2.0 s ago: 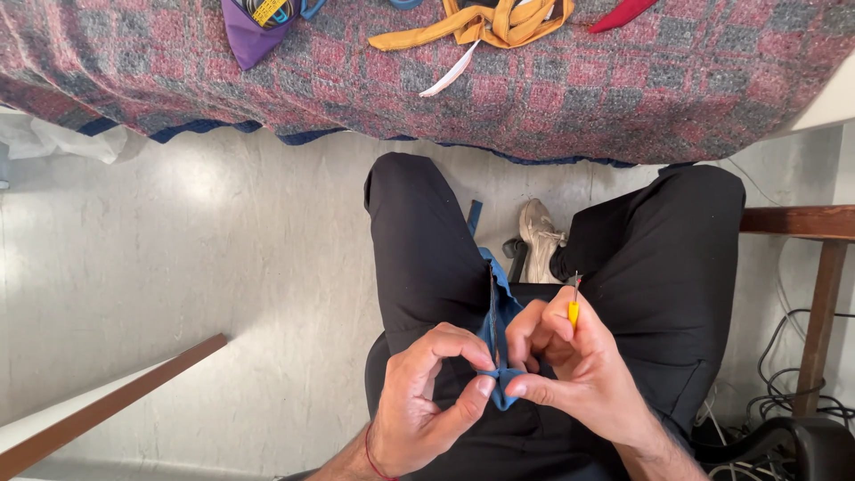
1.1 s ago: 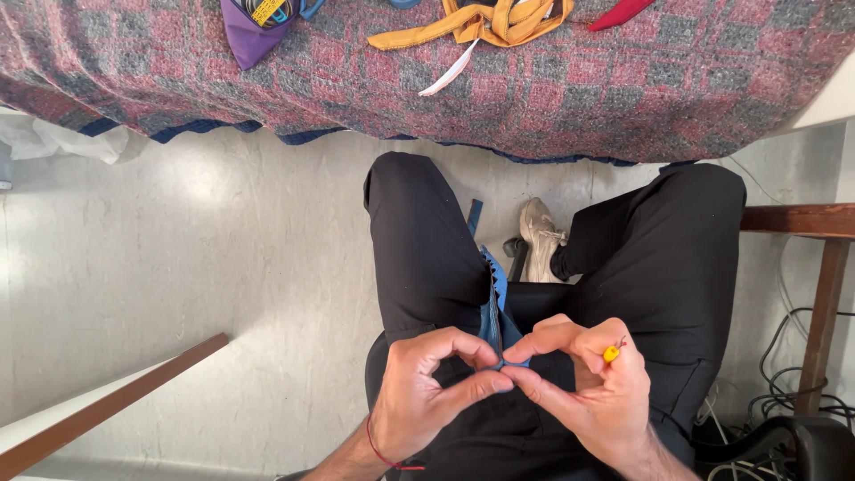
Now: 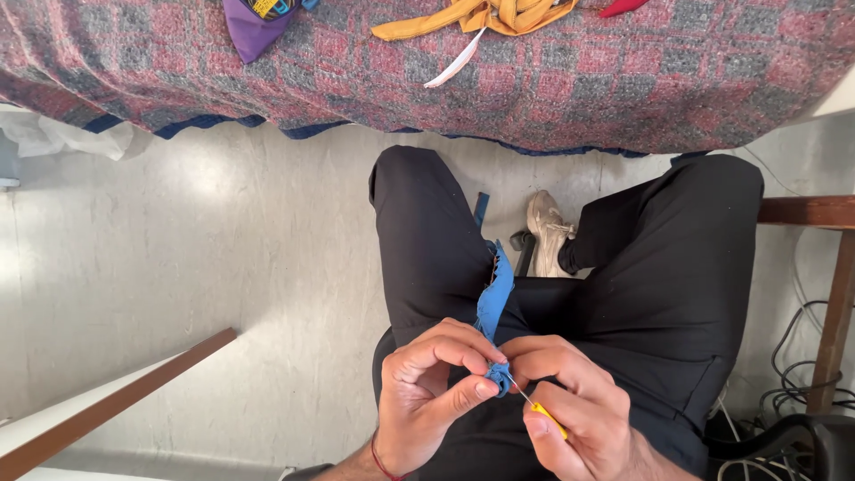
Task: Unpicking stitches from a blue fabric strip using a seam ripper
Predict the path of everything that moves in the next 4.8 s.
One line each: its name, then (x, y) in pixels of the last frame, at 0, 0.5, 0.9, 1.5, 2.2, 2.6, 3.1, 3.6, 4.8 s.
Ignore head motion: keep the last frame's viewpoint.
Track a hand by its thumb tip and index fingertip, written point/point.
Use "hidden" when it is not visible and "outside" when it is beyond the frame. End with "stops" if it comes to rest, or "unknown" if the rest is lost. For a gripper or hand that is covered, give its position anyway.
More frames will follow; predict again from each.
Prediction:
yellow seam ripper: (541, 413) (534, 416) (534, 411) (530, 411) (531, 406) (532, 383) (620, 361) (609, 318) (526, 408)
left hand: (497, 383)/(488, 378) (497, 384)/(487, 382) (506, 389)/(495, 385) (491, 381)/(484, 378) (504, 388)/(495, 386) (513, 398)/(505, 392) (506, 383)/(502, 378) (511, 381)/(502, 378) (491, 378)/(485, 376)
right hand: (535, 408)/(535, 420) (524, 416)/(531, 424) (526, 413)/(532, 424) (525, 414)/(529, 429) (523, 410)/(507, 420) (537, 394)/(522, 417) (524, 379)/(600, 386) (521, 369)/(582, 354) (524, 411)/(527, 420)

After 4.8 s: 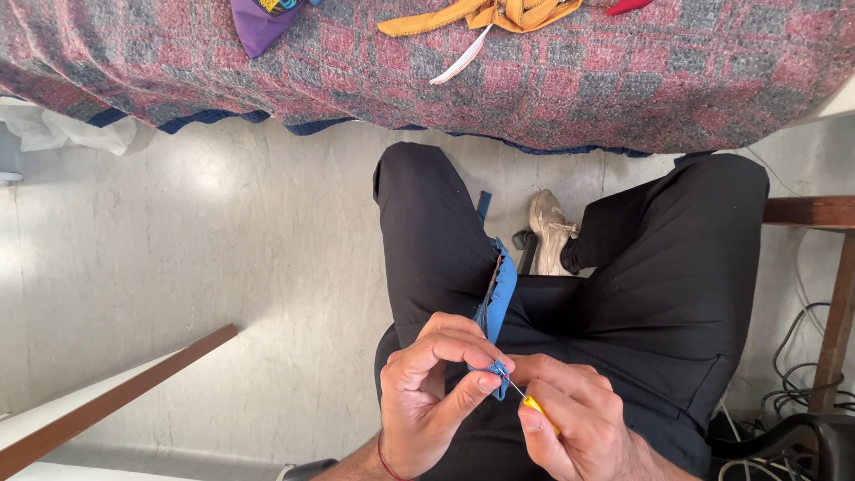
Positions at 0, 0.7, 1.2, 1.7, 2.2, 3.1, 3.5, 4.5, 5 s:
yellow seam ripper: (532, 404) (533, 404) (532, 406) (531, 403) (525, 399) (592, 368) (617, 366) (616, 350) (616, 312)
left hand: (498, 372)/(492, 371) (499, 374)/(493, 370) (496, 374)/(491, 371) (498, 375)/(489, 370) (494, 370)/(486, 370) (503, 371)/(496, 366) (511, 369)/(503, 367) (513, 368)/(504, 366) (511, 373)/(512, 366)
right hand: (530, 406)/(533, 416) (531, 404)/(523, 406) (527, 406)/(529, 412) (523, 405)/(534, 417) (521, 405)/(512, 409) (545, 384)/(581, 397) (530, 368)/(604, 391) (517, 389)/(596, 381) (534, 349)/(602, 349)

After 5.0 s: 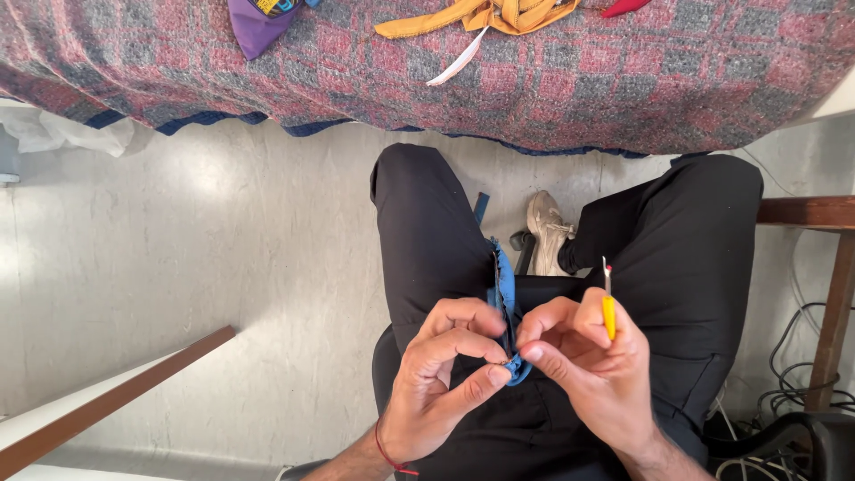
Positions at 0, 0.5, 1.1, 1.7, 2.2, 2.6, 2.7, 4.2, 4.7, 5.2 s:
blue fabric strip: (505, 305) (489, 300) (490, 303) (489, 301) (502, 310) (500, 312) (502, 313) (487, 306) (489, 306) (502, 305)
yellow seam ripper: (608, 311) (534, 404) (536, 411) (530, 394) (610, 369) (612, 341) (611, 340) (528, 405) (521, 389) (596, 360)
left hand: (504, 372)/(504, 365) (489, 376)/(486, 372) (494, 380)/(487, 377) (513, 396)/(511, 395) (503, 389)/(500, 382) (497, 372)/(496, 370) (495, 372)/(494, 371) (497, 381)/(482, 377) (506, 388)/(503, 383) (503, 381)/(501, 375)
right hand: (527, 349)/(594, 348) (538, 403)/(536, 421) (531, 410)/(540, 420) (530, 402)/(499, 388) (520, 388)/(591, 395) (534, 363)/(595, 373) (528, 367)/(594, 371) (524, 403)/(523, 412) (527, 394)/(513, 418) (518, 382)/(590, 392)

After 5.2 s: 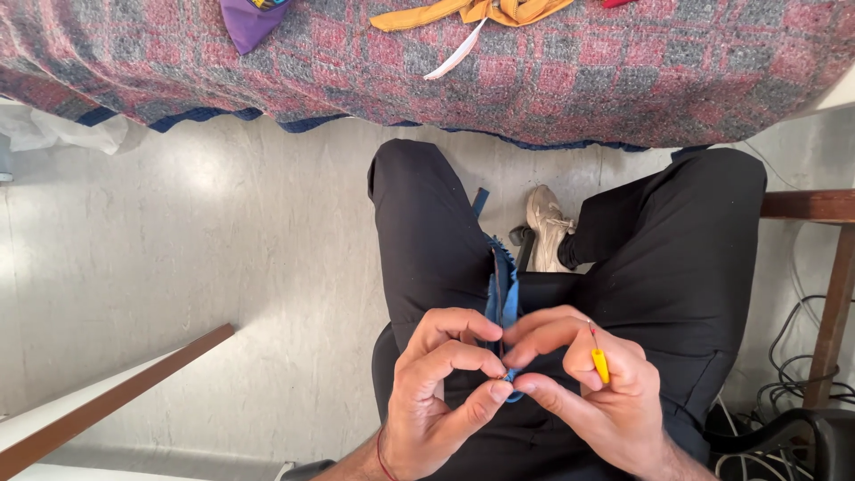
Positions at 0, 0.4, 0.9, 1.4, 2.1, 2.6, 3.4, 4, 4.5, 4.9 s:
yellow seam ripper: (598, 361) (631, 355) (623, 387) (594, 347) (534, 406) (534, 403) (527, 395) (584, 349) (631, 353) (635, 350)
right hand: (518, 383)/(592, 393) (550, 358)/(612, 382) (533, 385)/(605, 401) (525, 367)/(583, 377) (535, 412)/(534, 426) (538, 408)/(534, 425) (532, 401)/(527, 418) (586, 357)/(562, 388) (533, 390)/(611, 383) (537, 378)/(616, 376)

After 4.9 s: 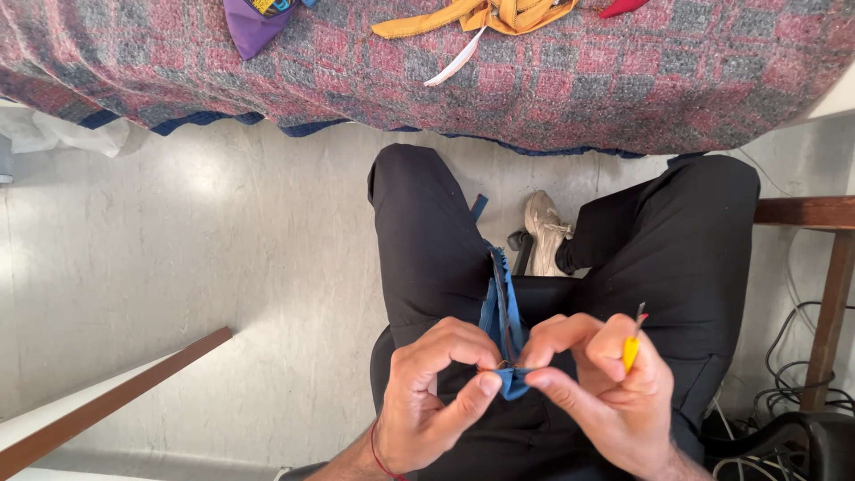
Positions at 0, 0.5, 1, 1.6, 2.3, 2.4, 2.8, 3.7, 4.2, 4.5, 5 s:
blue fabric strip: (502, 318) (502, 303) (484, 305) (485, 306) (491, 305) (494, 309) (498, 313) (502, 308) (507, 327) (497, 325) (491, 320)
yellow seam ripper: (631, 349) (605, 329) (531, 414) (536, 413) (544, 383) (570, 372) (610, 360) (609, 332) (625, 334) (544, 423) (535, 431)
left hand: (497, 376)/(496, 372) (507, 395)/(504, 387) (493, 385)/(483, 379) (496, 387)/(485, 381) (499, 391)/(495, 384) (498, 386)/(492, 381) (506, 392)/(502, 384) (507, 392)/(503, 385) (509, 432)/(495, 426) (495, 417)/(486, 414) (489, 416)/(477, 407)
right hand: (535, 376)/(612, 375) (528, 379)/(593, 364) (528, 413)/(529, 425) (528, 412)/(531, 424) (551, 387)/(537, 410) (571, 381)/(557, 402) (522, 394)/(592, 392) (527, 379)/(597, 365) (536, 378)/(608, 365) (562, 431)/(546, 438) (544, 443)/(540, 442)

